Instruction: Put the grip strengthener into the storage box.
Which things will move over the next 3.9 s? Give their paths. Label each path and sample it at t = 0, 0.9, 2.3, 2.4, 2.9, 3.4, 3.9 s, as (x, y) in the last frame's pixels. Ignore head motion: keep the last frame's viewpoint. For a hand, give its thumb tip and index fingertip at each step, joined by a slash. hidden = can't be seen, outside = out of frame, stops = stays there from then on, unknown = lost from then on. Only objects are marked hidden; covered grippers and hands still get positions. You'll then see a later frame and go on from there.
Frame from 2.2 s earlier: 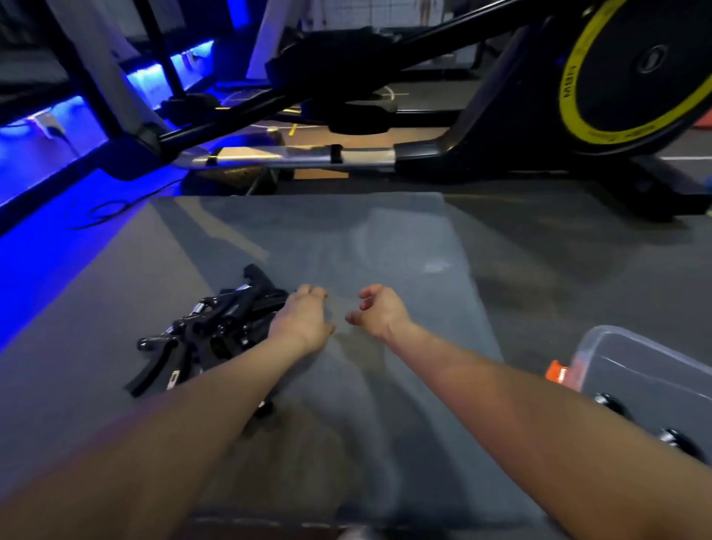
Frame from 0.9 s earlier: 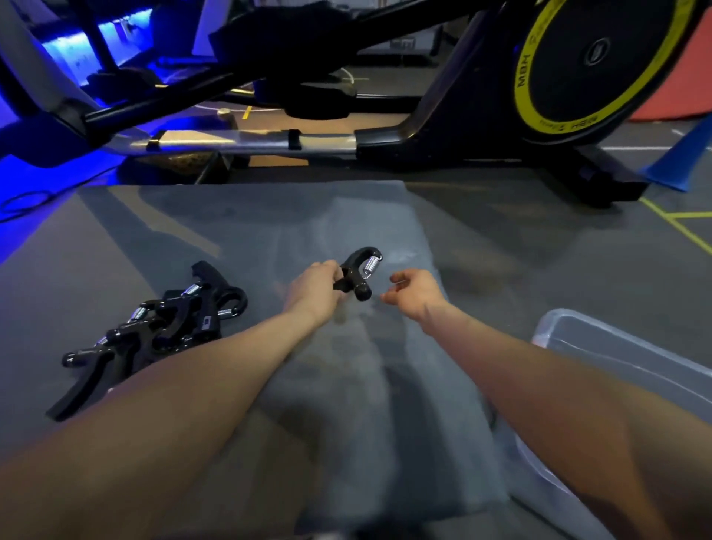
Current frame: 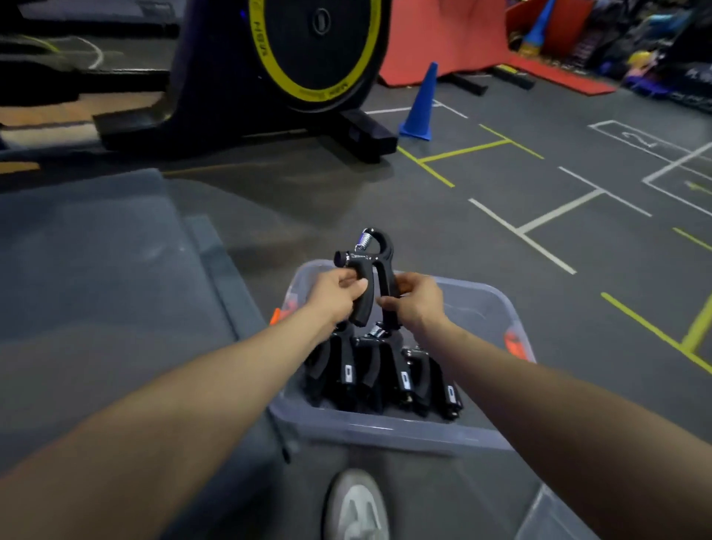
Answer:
black grip strengthener: (372, 276) (430, 368) (401, 346) stops
black grip strengthener: hidden hidden hidden hidden outside outside (86, 252)
left hand: (364, 283)/(359, 275) (413, 385)/(400, 331) outside outside outside outside (83, 293)/(72, 267)
right hand: (379, 302)/(381, 287) (448, 381)/(450, 373) outside outside outside outside (102, 251)/(105, 260)

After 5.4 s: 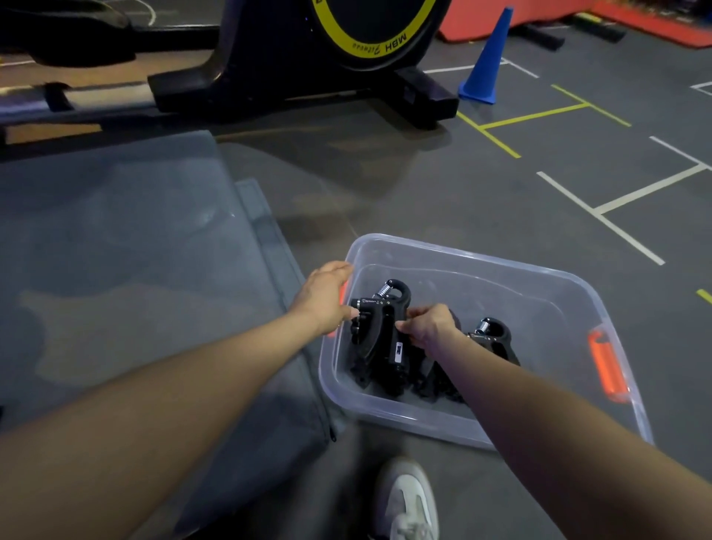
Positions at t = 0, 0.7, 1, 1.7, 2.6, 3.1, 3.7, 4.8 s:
black grip strengthener: outside outside outside outside outside (224, 223) (455, 286) (442, 343)
left hand: (356, 310)/(348, 260) (202, 302)/(194, 267) (20, 350)/(6, 310) outside outside (251, 208)/(233, 206) (411, 303)/(401, 278) (406, 352)/(405, 309)
right hand: (392, 326)/(396, 320) (247, 248)/(258, 236) (71, 304)/(101, 290) outside (5, 313)/(40, 274) (271, 256)/(262, 223) (458, 296)/(454, 280) (457, 340)/(452, 322)

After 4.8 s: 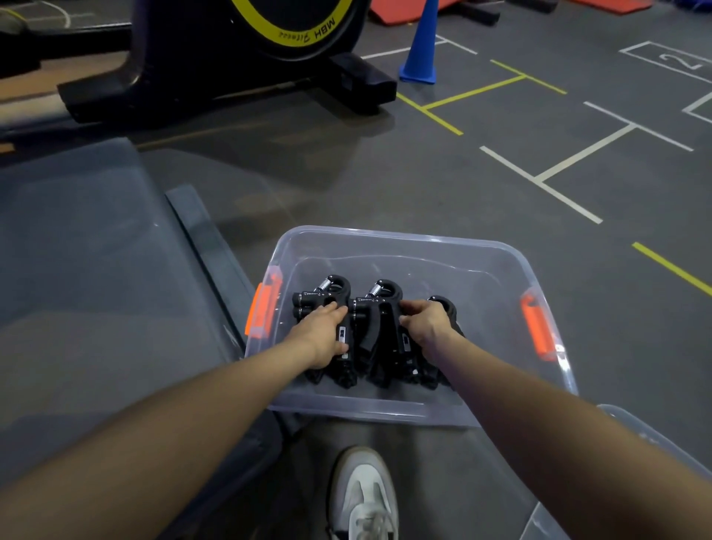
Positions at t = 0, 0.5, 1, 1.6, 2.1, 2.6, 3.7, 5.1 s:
black grip strengthener: (384, 328) (379, 312) stops
black grip strengthener: outside outside outside outside outside outside (257, 201) (441, 337)
left hand: (347, 342)/(345, 299) (212, 288)/(201, 257) outside outside outside outside (246, 253)/(231, 226) (408, 347)/(388, 301)
right hand: (400, 323)/(395, 306) (264, 268)/(278, 243) outside outside outside outside (273, 238)/(280, 223) (460, 347)/(458, 338)

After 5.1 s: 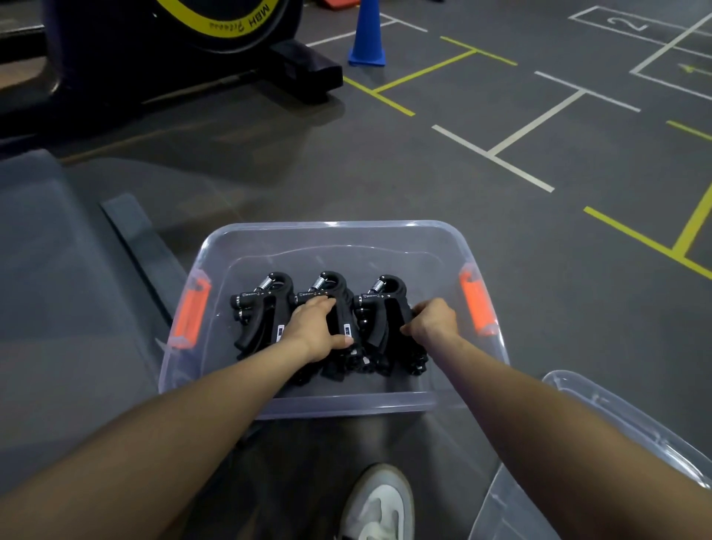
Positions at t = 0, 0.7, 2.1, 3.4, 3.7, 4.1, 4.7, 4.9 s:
black grip strengthener: (387, 323) (368, 305) stops
black grip strengthener: outside outside outside (270, 296) (256, 303) stops
left hand: (351, 337)/(331, 293) (29, 332)/(10, 300) outside (191, 298)/(193, 272) (191, 309)/(186, 274) (202, 312)/(186, 275) (26, 329)/(13, 303) outside
right hand: (406, 331)/(405, 322) (62, 298)/(102, 261) outside (286, 304)/(291, 292) (271, 310)/(281, 295) (262, 311)/(286, 287) (114, 275)/(138, 245) outside/(10, 281)

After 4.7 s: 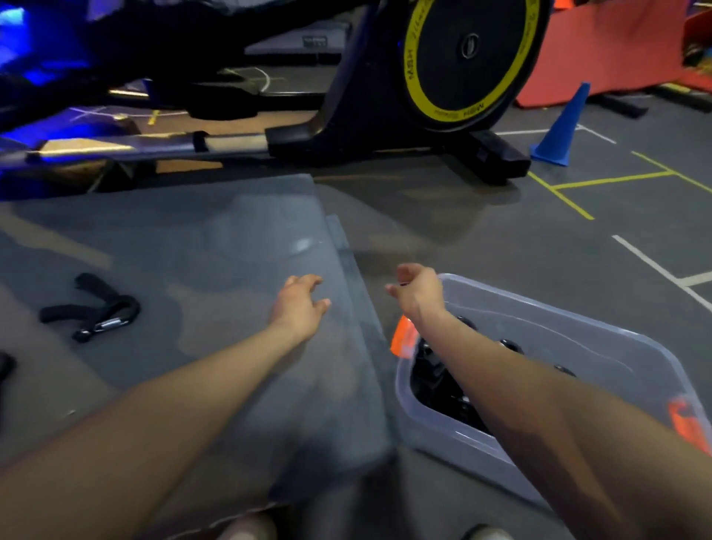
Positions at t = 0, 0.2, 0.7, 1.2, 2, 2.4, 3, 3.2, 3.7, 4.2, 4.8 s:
black grip strengthener: (96, 308) (96, 308) (96, 308) (117, 318) (376, 276) (470, 310) (506, 362) (508, 368) (499, 371) stops
left hand: (325, 302)/(317, 281) (238, 310)/(227, 289) (130, 328)/(118, 306) (137, 328)/(129, 323) (365, 234)/(374, 243) (470, 280)/(462, 271) (485, 377)/(479, 338) (483, 378)/(476, 341) (481, 380)/(476, 340) (481, 379)/(478, 339) (338, 300)/(331, 280)
right hand: (385, 287)/(398, 270) (300, 282)/(316, 265) (162, 311)/(177, 291) (169, 309)/(184, 292) (395, 293)/(392, 271) (498, 331)/(501, 312) (528, 378)/(534, 373) (538, 378)/(542, 374) (517, 379)/(533, 375) (516, 381)/(527, 372) (386, 305)/(396, 285)

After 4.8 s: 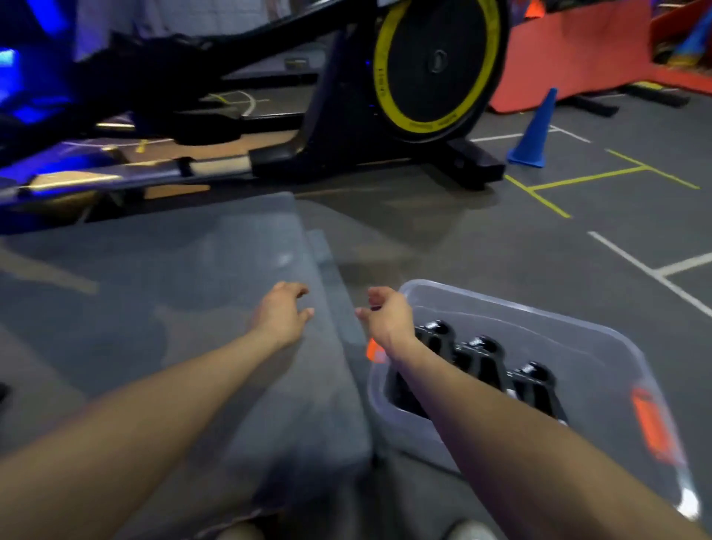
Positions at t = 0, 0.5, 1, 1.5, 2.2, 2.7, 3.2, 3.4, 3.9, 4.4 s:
black grip strengthener: (3, 393) (3, 393) outside (86, 316) (427, 261) (524, 346) (556, 375) (545, 386) (542, 393) (544, 402)
left hand: (310, 312)/(304, 292) (28, 394)/(12, 375) outside (78, 356)/(68, 356) (424, 308)/(415, 281) (492, 376)/(480, 337) (520, 404)/(513, 361) (519, 404)/(511, 363) stops
right hand: (355, 313)/(366, 294) (88, 373)/(111, 345) (36, 415)/(61, 384) (116, 336)/(141, 321) (413, 280)/(431, 283) (530, 355)/(551, 352) (566, 384)/(578, 378) (553, 389)/(560, 384) (555, 394)/(560, 390) (554, 386)/(553, 374)

